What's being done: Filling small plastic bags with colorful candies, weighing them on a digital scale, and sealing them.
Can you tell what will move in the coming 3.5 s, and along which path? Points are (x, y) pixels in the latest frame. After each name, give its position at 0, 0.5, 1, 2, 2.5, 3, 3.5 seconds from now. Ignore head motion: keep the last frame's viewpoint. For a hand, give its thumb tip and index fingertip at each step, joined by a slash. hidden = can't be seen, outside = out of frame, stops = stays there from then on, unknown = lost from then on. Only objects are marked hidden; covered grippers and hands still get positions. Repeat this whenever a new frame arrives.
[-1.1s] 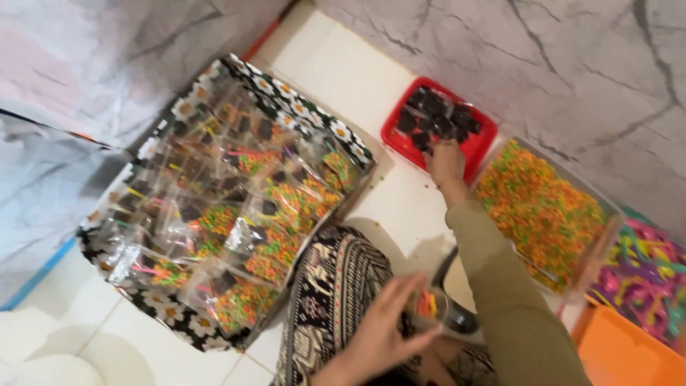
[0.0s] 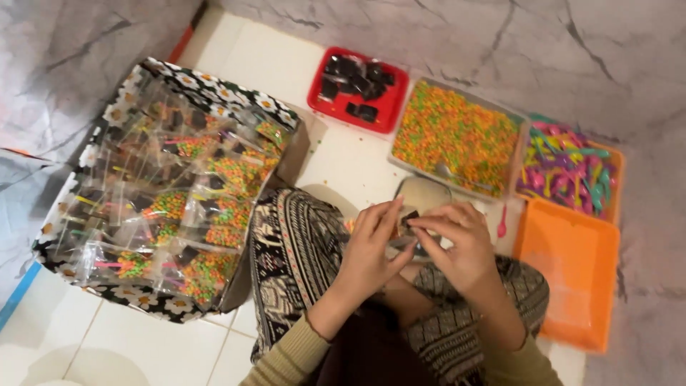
small clear plastic bag of colorful candies: (405, 233) (458, 295) (473, 338) (477, 349) stops
small dark wrapped chocolate packet: (411, 219) (464, 289) (477, 336) (487, 355) (483, 349) (485, 350) (489, 349)
left hand: (413, 243)/(402, 195) (464, 309)/(465, 264) (496, 362)/(509, 302) (478, 332)/(487, 335) (476, 331)/(485, 331) (480, 332)/(487, 329) (485, 344)/(491, 331)
right hand: (415, 229)/(410, 222) (449, 313)/(445, 293) (474, 345)/(483, 342) (500, 352)/(507, 346) (499, 351)/(502, 352) (503, 352)/(496, 342) (502, 348)/(527, 337)

